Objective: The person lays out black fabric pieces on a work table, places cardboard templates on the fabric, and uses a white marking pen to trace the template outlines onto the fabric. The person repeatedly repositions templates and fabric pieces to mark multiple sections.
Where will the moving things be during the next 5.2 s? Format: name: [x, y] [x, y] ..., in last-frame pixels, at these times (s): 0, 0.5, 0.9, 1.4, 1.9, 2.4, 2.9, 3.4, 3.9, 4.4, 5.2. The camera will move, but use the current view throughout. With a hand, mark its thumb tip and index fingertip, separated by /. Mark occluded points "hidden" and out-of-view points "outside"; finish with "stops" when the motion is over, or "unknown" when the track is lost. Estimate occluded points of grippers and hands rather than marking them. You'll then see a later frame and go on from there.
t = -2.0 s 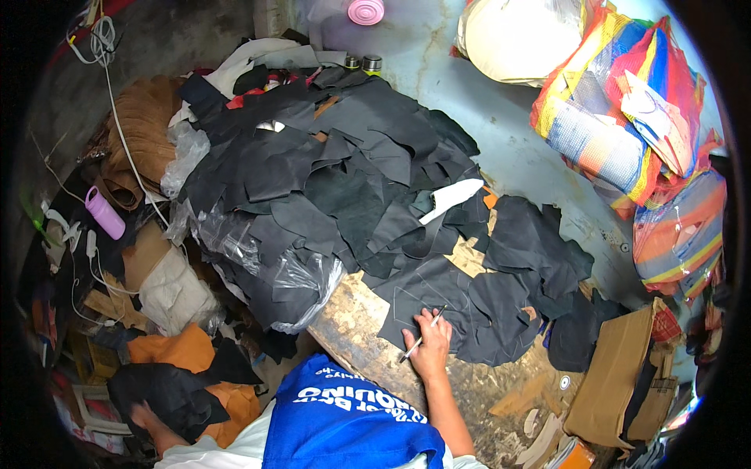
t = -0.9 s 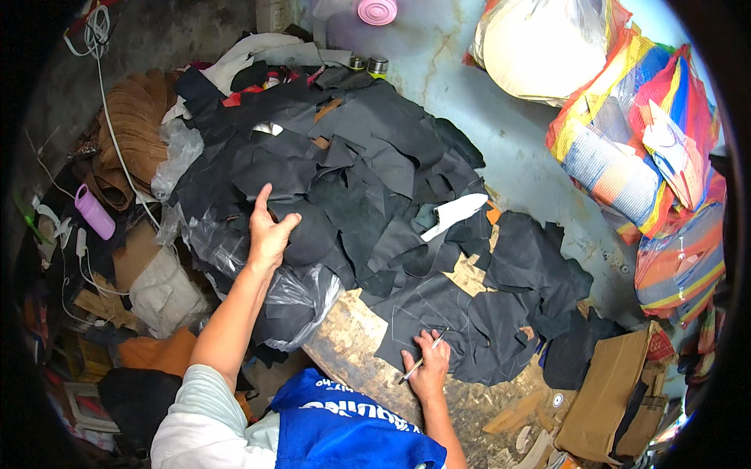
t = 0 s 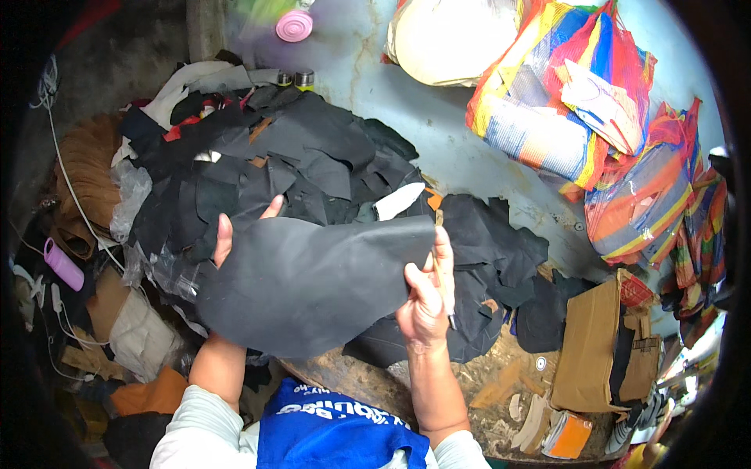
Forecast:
white marking pen: [451, 317] [388, 309] [460, 323] [460, 378] [432, 400] [489, 399] [544, 445] [497, 398] [458, 340] [511, 337] [477, 335]
brown cardboard template: [490, 306] [490, 306] [490, 306] [490, 306] [490, 306] [490, 306] [490, 306] [490, 306] [490, 306] [490, 306] [476, 298]
curved black fabric piece: [311, 285] [337, 345] [371, 316] [391, 361] [376, 365] [383, 363] [390, 367] [380, 353] [365, 340] [358, 339] [391, 345]
broad black fabric piece with pen marks: hidden hidden hidden [462, 301] [462, 301] [462, 301] [462, 301] [462, 301] [455, 292] [450, 306] [494, 271]
left hand: [224, 236]/[284, 216] [294, 360]/[287, 313] [300, 306]/[294, 246] [341, 335]/[349, 295] [371, 258]/[361, 229] [368, 236]/[360, 196] [400, 381]/[410, 347] [382, 352]/[390, 331] [448, 375]/[441, 317] [441, 368]/[449, 346] [476, 374]/[487, 359]
right hand: [406, 275]/[430, 232] [376, 307]/[397, 294] [438, 297]/[450, 278] [447, 367]/[463, 353] [431, 386]/[441, 395] [482, 388]/[493, 393] [546, 442]/[549, 441] [502, 377]/[512, 377] [465, 330]/[470, 325] [501, 334]/[510, 331] [476, 308]/[479, 300]

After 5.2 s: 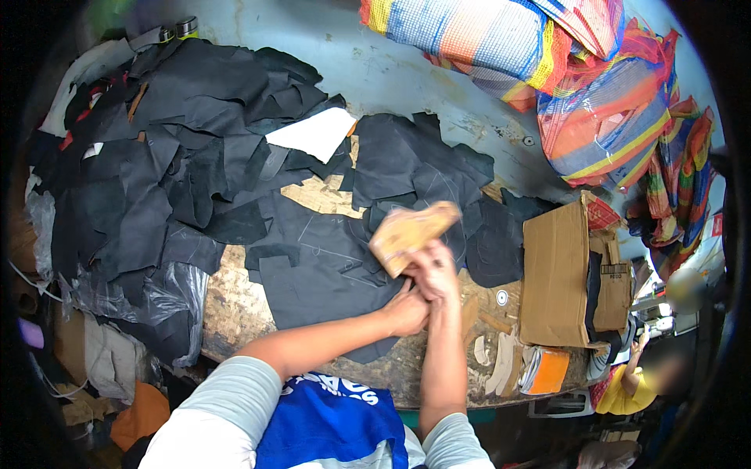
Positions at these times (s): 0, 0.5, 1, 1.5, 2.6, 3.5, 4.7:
white marking pen: [420, 277] [428, 280] [420, 286] [442, 290] [456, 288] [452, 286] [421, 307]
brown cardboard template: [411, 233] [437, 253] [436, 266] [457, 268] [465, 270] [462, 270] [444, 293]
curved black fabric piece: [326, 300] [336, 308] [337, 309] [352, 307] [322, 132] stops
jagged long black fabric piece: hidden [138, 221] [138, 221] [138, 221] [138, 221] [174, 241] [339, 311]
broad black fabric piece with pen marks: [428, 199] [406, 211] stops
left hand: [429, 319]/[439, 299] [287, 240]/[283, 221] [291, 290]/[265, 246] [299, 315]/[317, 285] [145, 284]/[119, 246] [97, 223]/[111, 236] [295, 317]/[298, 295]
right hand: [413, 245]/[416, 234] [434, 256]/[441, 250] [424, 269]/[430, 265] [444, 271]/[448, 271] [457, 274]/[461, 273] [453, 272]/[454, 274] [433, 297]/[433, 298]

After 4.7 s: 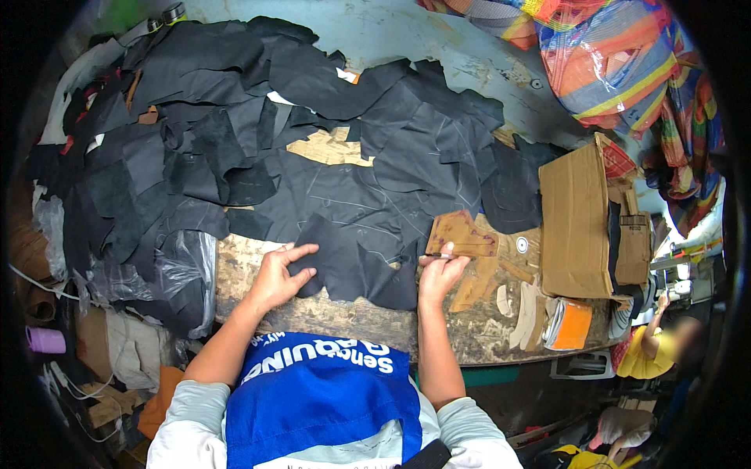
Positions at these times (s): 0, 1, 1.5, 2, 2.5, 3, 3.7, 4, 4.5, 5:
white marking pen: [439, 256] [470, 237] [470, 251] [469, 266] [465, 258] [462, 251] [411, 239] [409, 237] [414, 236] [427, 247]
brown cardboard template: [461, 237] [456, 206] [373, 220] [443, 230] [498, 232] [478, 227] [407, 201] [407, 199] [408, 199] [438, 195]
jagged long black fabric piece: [354, 264] [339, 233] [318, 220] [325, 233] [350, 265] [360, 248] [349, 234] stops
black fabric piece with traced outlines: [346, 202] [346, 202] [346, 202] [346, 202] [346, 202] [346, 202] [347, 178] [347, 180] [343, 185] [356, 205]
left hand: [310, 273]/[312, 250] [280, 269]/[320, 245] [268, 267]/[291, 206] [262, 248]/[269, 177] [279, 276]/[274, 230] [311, 239]/[304, 208] [312, 205]/[308, 186] [311, 212]/[304, 177] [302, 211]/[304, 192] [335, 217]/[364, 197]
right hand: [450, 243]/[451, 246] [451, 219]/[436, 205] [361, 240]/[338, 234] [444, 247]/[434, 244] [491, 248]/[492, 241] [472, 236]/[472, 245] [408, 213]/[406, 202] [407, 209]/[405, 199] [410, 209]/[408, 198] [426, 208]/[431, 194]

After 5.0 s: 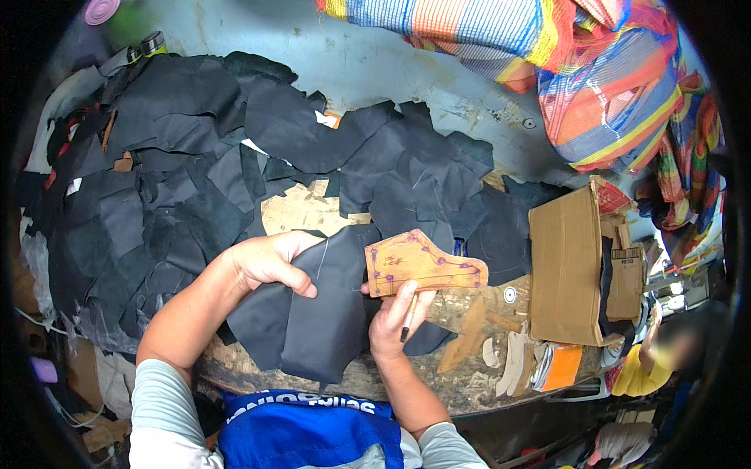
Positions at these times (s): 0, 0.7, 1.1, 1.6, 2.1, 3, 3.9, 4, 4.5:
white marking pen: [408, 319] [388, 295] [412, 255] [455, 243] [419, 245] [479, 309] [438, 330] [435, 325] [440, 315]
brown cardboard template: [420, 265] [408, 233] [416, 231] [459, 216] [402, 229] [465, 260] [445, 300] [443, 293] [435, 287]
black fabric piece with traced outlines: [329, 299] [296, 307] [292, 290] [317, 285] [305, 283] [303, 294] stops
broad black fabric piece with pen marks: [411, 205] [411, 205] [411, 205] [411, 205] [373, 219] [366, 247] [361, 167] stops
left hand: [310, 298]/[341, 272] [276, 290]/[317, 266] [226, 278]/[249, 253] [254, 271]/[268, 234] [351, 339]/[355, 297] [311, 275]/[336, 240] [333, 141]/[311, 129] [328, 143]/[293, 124] [134, 247]/[105, 233]
right hand: [407, 280]/[413, 262] [387, 257]/[402, 242] [409, 243]/[414, 251] [452, 230]/[464, 233] [409, 242]/[419, 242] [456, 286]/[461, 239] [438, 307]/[445, 310] [437, 305]/[443, 309] [431, 300]/[437, 300]

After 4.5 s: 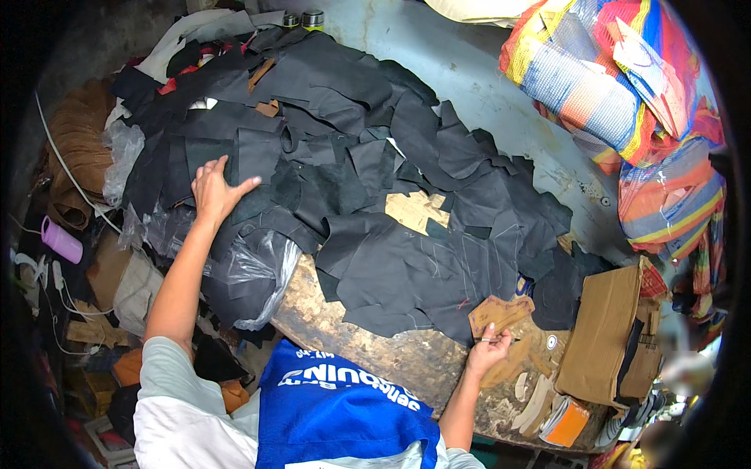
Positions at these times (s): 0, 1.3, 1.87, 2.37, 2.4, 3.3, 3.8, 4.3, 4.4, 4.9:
white marking pen: [495, 340] [498, 329] [527, 309] [528, 225] [525, 227] [468, 305] [461, 318] [436, 302] hidden hidden
long black fabric strip: [256, 158] [419, 298] [413, 262] [422, 188] stops
lobed black fabric piece with greenish back: [205, 158] [205, 158] [205, 158] [205, 158] [205, 158] [229, 165] [225, 156] [385, 179] [419, 264] [459, 332]
small curled black fabric piece: hidden hidden hidden hidden hidden [240, 124] [244, 121] [280, 232] [324, 271] [365, 232]
left hand: [251, 183]/[223, 158] [377, 313]/[390, 279] [324, 232]/[328, 210] [336, 162]/[334, 128] [326, 164]/[325, 131] [263, 203]/[274, 166] [263, 159]/[269, 141] [245, 126]/[266, 112] [291, 180]/[311, 170] [316, 204]/[353, 192]
right hand: [493, 324]/[496, 327] [462, 309]/[457, 282] [498, 289]/[506, 282] [523, 211]/[525, 208] [525, 212]/[526, 210] [461, 287]/[460, 284] [453, 300]/[452, 299] [427, 289]/[405, 271] [451, 304]/[429, 273] [498, 320]/[501, 298]

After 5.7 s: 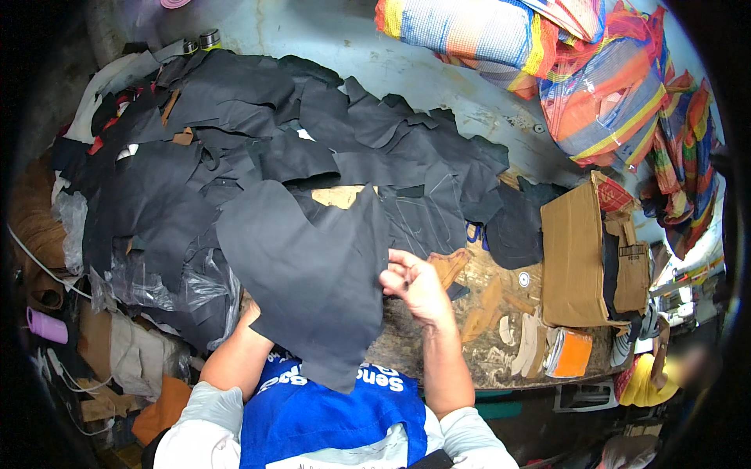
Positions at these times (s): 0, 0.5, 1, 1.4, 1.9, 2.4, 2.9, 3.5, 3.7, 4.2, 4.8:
white marking pen: hidden [410, 284] [415, 293] [416, 288] [369, 306] [424, 316] [412, 318] [452, 339] [452, 317] [423, 251] [448, 256]
black fabric piece with traced outlines: [299, 219] [299, 219] [299, 219] [299, 219] [299, 219] [299, 219] [299, 219] [299, 219] [299, 219] [299, 219] [279, 171]
lobed black fabric piece with greenish back: [311, 276] [341, 271] [364, 136] stops
large notched black fabric piece: [147, 199] [147, 199] [147, 199] [150, 203] [180, 267] [336, 286] [343, 283] [363, 286] [362, 283] [350, 285] [367, 290]
right hand: [376, 275]/[378, 251] [391, 262]/[395, 261] [409, 272]/[415, 271] [405, 272]/[413, 271] [350, 297]/[322, 292] [415, 308]/[419, 290] [404, 304]/[414, 298] [445, 330]/[455, 327] [446, 304]/[463, 294] [408, 254]/[416, 242] [439, 248]/[440, 243]

